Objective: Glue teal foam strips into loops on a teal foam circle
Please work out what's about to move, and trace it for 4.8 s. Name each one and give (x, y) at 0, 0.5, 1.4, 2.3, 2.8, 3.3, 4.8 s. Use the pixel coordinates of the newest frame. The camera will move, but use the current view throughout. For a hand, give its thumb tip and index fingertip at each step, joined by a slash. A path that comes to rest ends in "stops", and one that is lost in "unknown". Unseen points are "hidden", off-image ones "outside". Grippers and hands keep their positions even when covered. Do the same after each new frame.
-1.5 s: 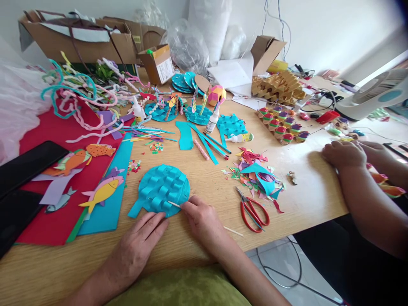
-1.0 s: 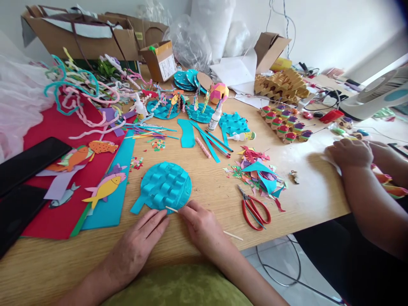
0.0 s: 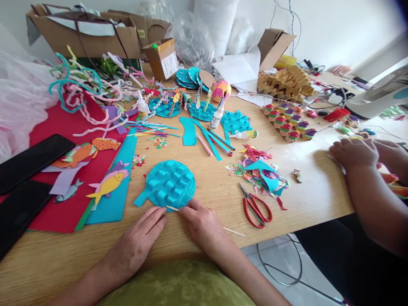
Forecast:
wooden skewer: (206, 221) (209, 219) (215, 212) (219, 207) (217, 205) (226, 209) (216, 184)
left hand: (151, 227)/(167, 220) (151, 227)/(169, 217) (152, 226)/(172, 213) stops
right hand: (188, 215)/(175, 215) (193, 209)/(183, 210) (198, 200)/(190, 201) (202, 194)/(195, 195) (201, 194)/(194, 195) (207, 192)/(201, 194) (197, 172)/(192, 174)

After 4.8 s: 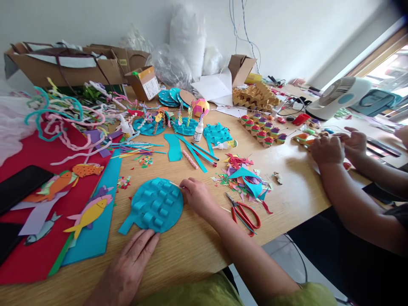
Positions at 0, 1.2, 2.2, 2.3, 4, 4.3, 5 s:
wooden skewer: (203, 197) (225, 225) (223, 222) (224, 221) (211, 200) stops
left hand: (139, 254)/(159, 236) (140, 252)/(156, 237) (88, 246)/(101, 229) (86, 241)/(101, 223) (104, 186)/(116, 180) (95, 190)/(105, 182) (110, 196)/(122, 192)
right hand: (184, 188)/(179, 190) (203, 214)/(199, 219) (219, 227)/(214, 233) (218, 227)/(213, 234) (324, 138)/(297, 140) unknown

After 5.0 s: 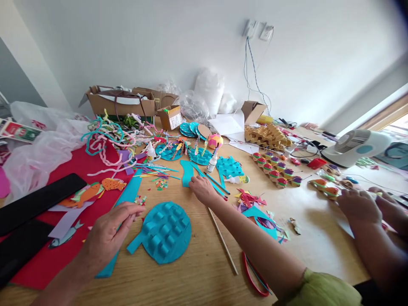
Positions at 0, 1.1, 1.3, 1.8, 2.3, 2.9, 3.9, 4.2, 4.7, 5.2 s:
curved teal foam sheet offcut: (187, 173) (163, 229) (121, 213) (110, 229) (81, 223) (91, 227) (88, 226) (93, 221) (127, 212) (140, 211)
left hand: (136, 214)/(146, 212) (170, 214)/(171, 199) (148, 211)/(150, 195) (133, 225)/(138, 214) (116, 222)/(117, 210) (121, 225)/(120, 212) (124, 226)/(121, 212) (123, 222)/(124, 211) (136, 200)/(150, 193) (151, 218)/(155, 208)
right hand: (194, 187)/(192, 190) (192, 264)/(193, 268) (215, 200)/(212, 201) (213, 188)/(216, 184) (212, 186)/(214, 182) (206, 188)/(208, 185) (202, 183)/(205, 180) (201, 181)/(204, 179) (168, 219)/(169, 219) (165, 239)/(172, 247)

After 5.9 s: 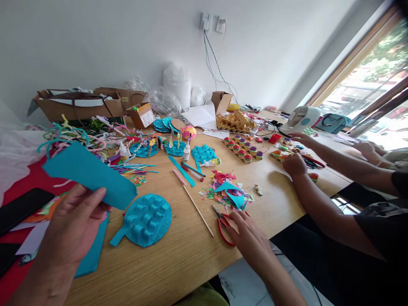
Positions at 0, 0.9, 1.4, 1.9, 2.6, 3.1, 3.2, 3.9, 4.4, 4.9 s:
curved teal foam sheet offcut: (91, 173) (62, 141) (94, 139) (106, 153) (142, 145) (158, 153) (160, 155) (166, 156) (170, 158) (177, 167)
red-handled scissors: (224, 226) (240, 217) (218, 211) (217, 209) (192, 218) (187, 212) (188, 211) (189, 208) (193, 208) (195, 210)
thin teal foam strip: hidden (238, 246) (220, 236) hidden hidden hidden hidden hidden hidden hidden
left hand: (114, 189)/(102, 191) (131, 163)/(123, 165) (140, 163)/(136, 164) (146, 176)/(141, 175) (160, 170)/(156, 170) (171, 177)/(166, 181) (173, 178)/(167, 182) (178, 179)/(173, 180) (182, 179)/(177, 181) (186, 180)/(180, 184)
right hand: (227, 223)/(225, 222) (234, 220)/(226, 214) (214, 210)/(213, 211) (206, 204)/(206, 204) (186, 210)/(190, 221) (181, 205)/(184, 214) (182, 203)/(186, 212) (184, 201)/(188, 210) (187, 201)/(190, 213) (187, 203)/(192, 215)

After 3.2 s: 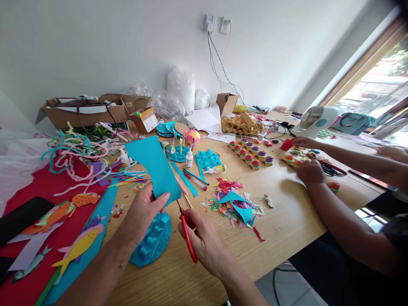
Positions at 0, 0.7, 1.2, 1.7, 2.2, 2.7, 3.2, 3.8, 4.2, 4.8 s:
curved teal foam sheet offcut: (157, 167) (163, 168) (168, 170) (175, 180) (179, 185) (180, 186) (179, 185) (179, 187) (179, 190) (179, 191)
red-handled scissors: (186, 231) (188, 228) (192, 228) (195, 230) stops
left hand: (171, 192)/(164, 196) (176, 193)/(171, 194) (180, 194)/(175, 196) (184, 195)/(178, 199) (188, 201)/(182, 206) (189, 198)/(183, 203) (189, 192)/(179, 202) (188, 195)/(181, 205) (189, 199)/(180, 209) (188, 201)/(183, 208)
right hand: (180, 221)/(185, 232) (183, 218)/(187, 229) (185, 218)/(189, 233) (186, 221)/(191, 235) (189, 218)/(188, 230) (189, 217)/(195, 233) (188, 218)/(191, 232) (189, 219)/(191, 234) (186, 221)/(189, 234) (188, 220)/(188, 236)

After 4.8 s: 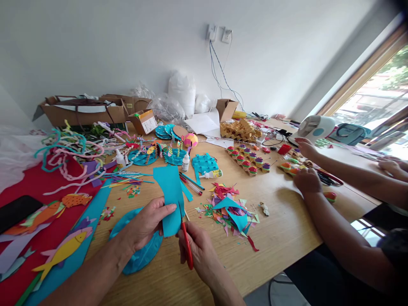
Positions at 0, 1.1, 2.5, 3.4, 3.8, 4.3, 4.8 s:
curved teal foam sheet offcut: (172, 196) (171, 199) (172, 216) (172, 223) (173, 230) (173, 235) (175, 239)
left hand: (180, 206)/(175, 212) (179, 210)/(170, 215) (179, 209)/(166, 218) (175, 205)/(161, 218) (178, 210)/(165, 222) (180, 215)/(164, 226) (180, 218)/(166, 231)

